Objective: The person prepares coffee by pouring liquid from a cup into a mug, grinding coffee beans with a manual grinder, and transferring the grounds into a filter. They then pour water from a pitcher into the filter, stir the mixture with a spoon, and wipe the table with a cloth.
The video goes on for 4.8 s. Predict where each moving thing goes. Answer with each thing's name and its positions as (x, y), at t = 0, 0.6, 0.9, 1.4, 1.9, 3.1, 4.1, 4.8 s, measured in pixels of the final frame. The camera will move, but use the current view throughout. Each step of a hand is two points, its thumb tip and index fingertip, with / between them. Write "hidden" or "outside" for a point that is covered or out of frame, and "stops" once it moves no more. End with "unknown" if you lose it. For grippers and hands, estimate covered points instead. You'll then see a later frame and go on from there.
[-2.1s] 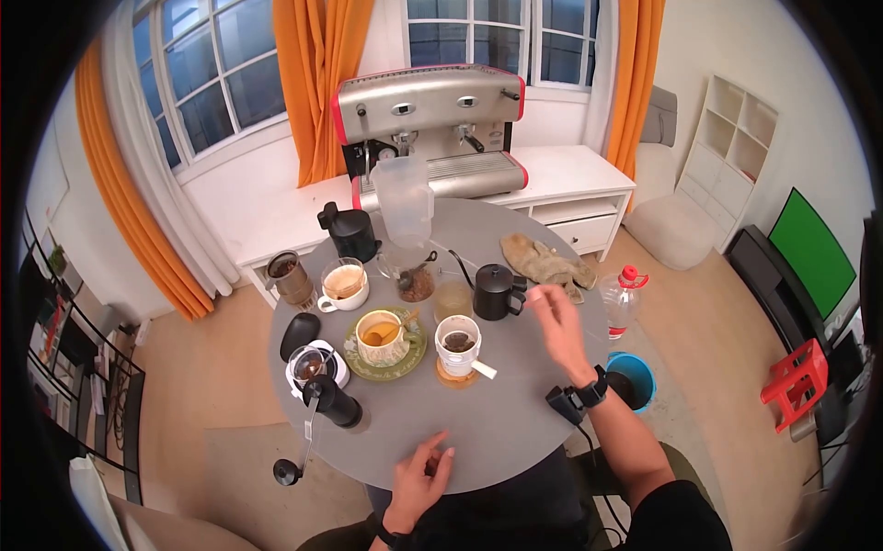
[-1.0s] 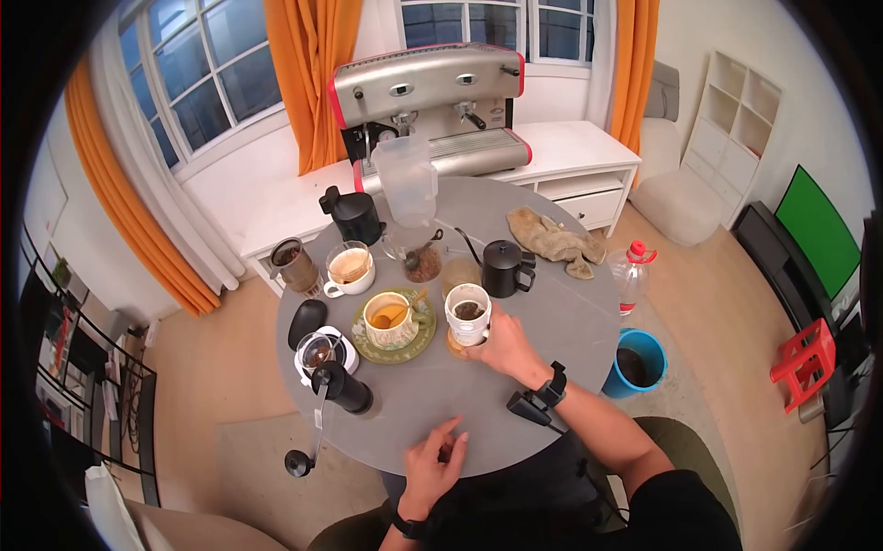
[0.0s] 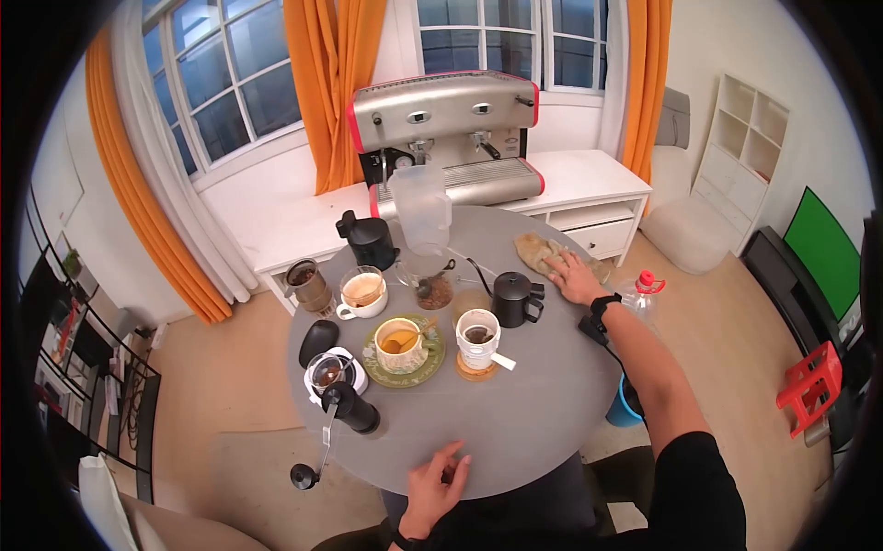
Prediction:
beige cloth: (555, 258) (577, 326) (500, 423) (476, 462) (614, 285) (567, 270) stops
black manual coffee grinder: (350, 408) (350, 408) (350, 408) (350, 408) (350, 408) (359, 424) (398, 459) (391, 455)
left hand: (467, 460)/(460, 445) (464, 464)/(463, 453) (460, 483)/(464, 478) (462, 496)/(466, 492) (466, 468)/(473, 469) (388, 417)/(361, 404) (428, 460)/(421, 458) (406, 464)/(399, 456)
right hand: (550, 276)/(546, 258) (584, 364)/(583, 343) (522, 472)/(513, 445) (527, 481)/(504, 471) (626, 291)/(615, 271) (363, 430)/(347, 417) (382, 388)/(372, 375) (362, 546)/(337, 538)

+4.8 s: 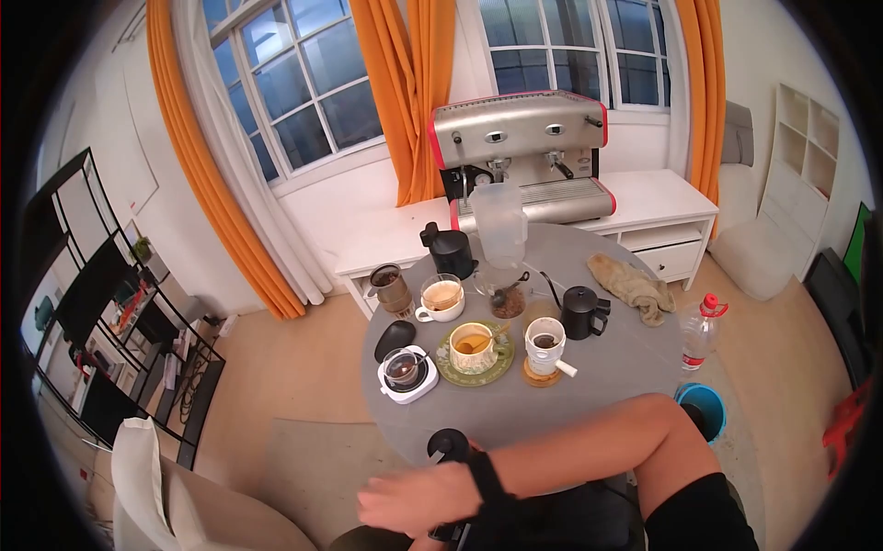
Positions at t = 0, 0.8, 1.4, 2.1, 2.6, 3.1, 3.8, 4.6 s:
left hand: (461, 460)/(456, 451) (483, 453)/(474, 447) (483, 452)/(475, 448) (480, 463)/(474, 454) (484, 451)/(477, 449) stops
right hand: (405, 522)/(383, 510) (521, 541)/(499, 528) (423, 396)/(410, 387) (410, 529)/(396, 522) (483, 383)/(480, 379) (434, 546)/(437, 539) (539, 430)/(523, 416) (436, 380)/(430, 377)

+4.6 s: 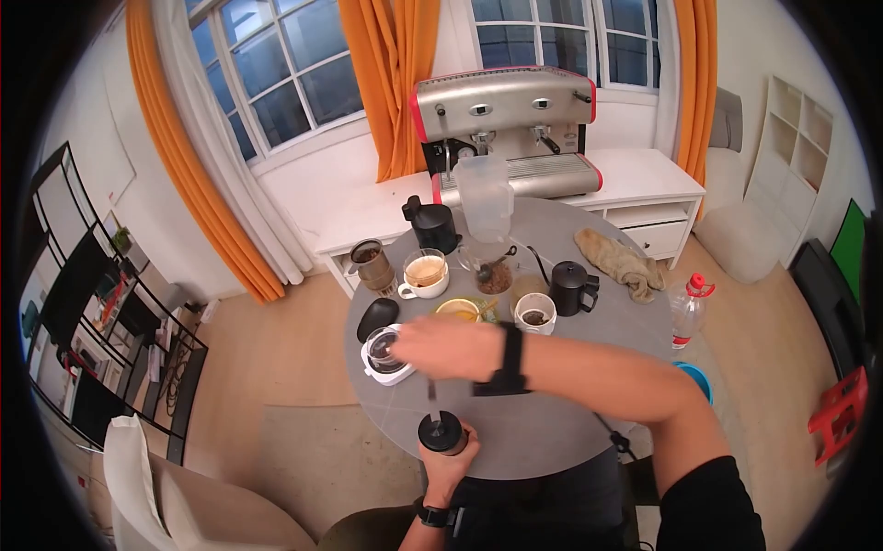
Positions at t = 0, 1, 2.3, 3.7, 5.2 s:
right hand: (423, 360)/(417, 357) (376, 403)/(369, 400) (522, 392)/(510, 380) (441, 544)/(443, 537) (427, 362)/(424, 357)

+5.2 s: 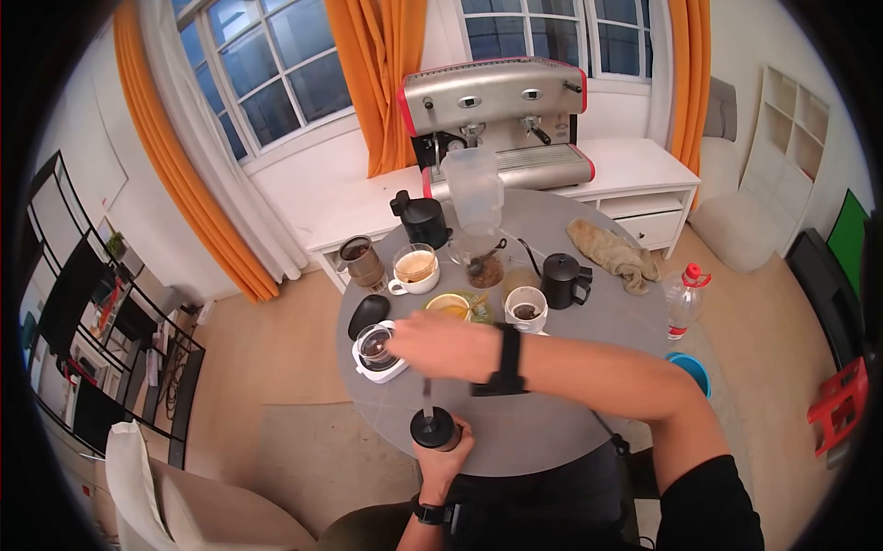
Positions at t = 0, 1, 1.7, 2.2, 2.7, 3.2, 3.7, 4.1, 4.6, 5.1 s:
left hand: (470, 428)/(462, 427) (470, 428)/(462, 426) (441, 431)/(436, 416) (469, 428)/(461, 425) (467, 434)/(450, 421) (469, 427)/(462, 424) (464, 435)/(457, 425) (469, 429)/(463, 427) stops
right hand: (415, 360)/(413, 354) (406, 355)/(403, 352) (346, 465)/(333, 458) (511, 404)/(501, 400) (348, 471)/(337, 465) (507, 401)/(497, 393) (361, 485)/(359, 483) (451, 357)/(449, 354) (458, 545)/(455, 539) (398, 361)/(394, 354)

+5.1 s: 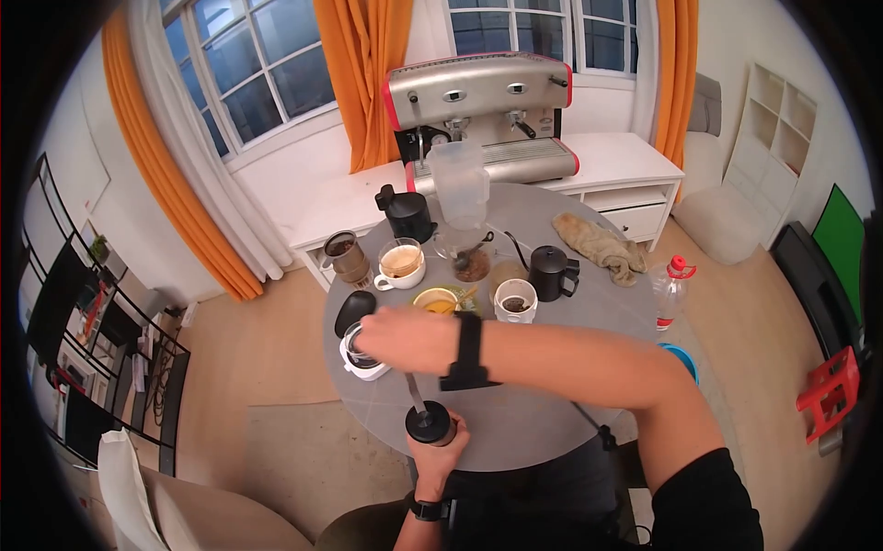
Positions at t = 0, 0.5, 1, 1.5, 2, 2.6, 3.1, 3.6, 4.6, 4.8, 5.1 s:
black manual coffee grinder: (430, 424) (429, 424) (398, 421) (376, 393) stops
left hand: (465, 423)/(457, 423) (465, 424)/(456, 421) (434, 406)/(417, 406) (410, 380)/(389, 385) (411, 392)/(367, 389) (462, 415)/(450, 432) stops
right hand: (389, 357)/(385, 350) (543, 462)/(529, 443) (556, 421)/(559, 386) (558, 403)/(554, 379) (559, 396)/(555, 379) (561, 394)/(556, 384) (561, 394)/(556, 393) (548, 405)/(559, 412) (543, 410)/(562, 419) (543, 409)/(561, 418) (606, 297)/(605, 299)

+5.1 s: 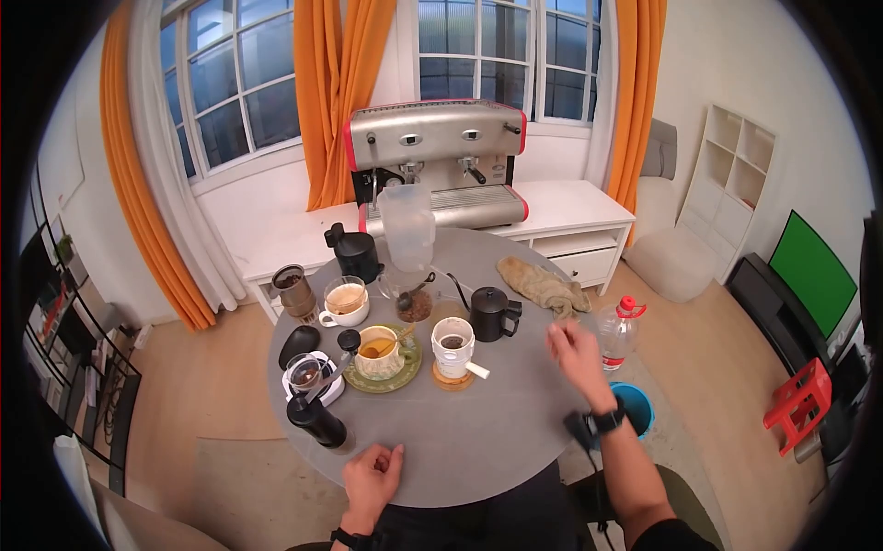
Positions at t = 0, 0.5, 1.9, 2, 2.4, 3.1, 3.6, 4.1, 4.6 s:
black handheld milk frother: (515, 307) (515, 308) (510, 326) (495, 331) (498, 322) (498, 331) (495, 336) (504, 332) (516, 321)
left hand: (402, 449)/(391, 462) (465, 374)/(419, 328) (465, 371)/(450, 309) stops
right hand: (545, 334)/(546, 336) (509, 315)/(512, 304) (501, 342)/(509, 319) (486, 347)/(493, 322) (487, 338)/(496, 314) (489, 344)/(494, 318) (487, 350)/(492, 321) (495, 347)/(502, 327) (500, 337)/(510, 313)

